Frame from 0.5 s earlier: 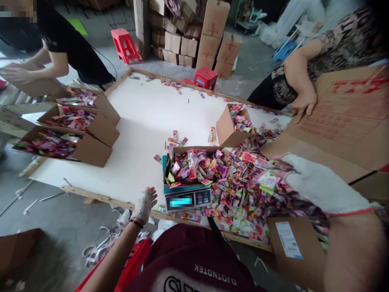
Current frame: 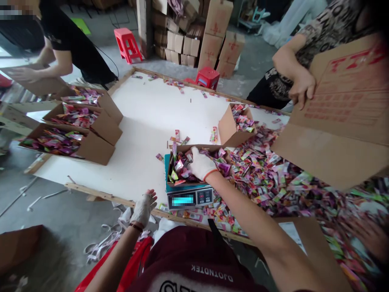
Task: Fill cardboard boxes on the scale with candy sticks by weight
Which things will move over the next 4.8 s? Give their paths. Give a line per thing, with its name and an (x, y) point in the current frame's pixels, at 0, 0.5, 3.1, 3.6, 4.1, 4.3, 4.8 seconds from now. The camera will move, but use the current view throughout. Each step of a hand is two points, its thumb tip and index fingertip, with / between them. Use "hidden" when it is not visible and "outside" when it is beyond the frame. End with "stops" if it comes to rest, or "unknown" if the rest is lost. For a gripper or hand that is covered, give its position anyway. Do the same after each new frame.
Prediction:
open cardboard box of candy sticks: (236, 125) (236, 125) (238, 150) (224, 151) (195, 154) (190, 159) (190, 159)
handful of candy sticks: (190, 162) (252, 159) hidden hidden hidden hidden hidden
left hand: (148, 191)/(154, 191) (152, 190)/(156, 189) (223, 130)/(221, 132) unknown
right hand: (190, 163)/(193, 152) (246, 164)/(246, 163) unknown

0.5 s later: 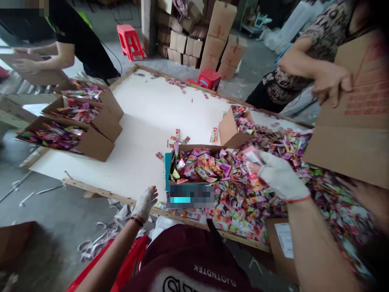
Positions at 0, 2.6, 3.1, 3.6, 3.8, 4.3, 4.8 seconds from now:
open cardboard box of candy sticks: (237, 127) (238, 151) (225, 152) (198, 152) (193, 157) stops
handful of candy sticks: hidden hidden hidden hidden hidden (194, 160) (215, 157)
left hand: (152, 188)/(155, 188) (224, 131)/(221, 133) unknown

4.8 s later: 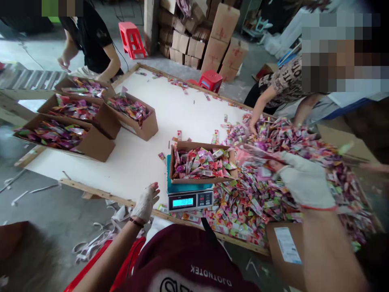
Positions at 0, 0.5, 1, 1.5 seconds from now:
handful of candy sticks: (220, 161) (251, 158) (258, 152) (255, 167)

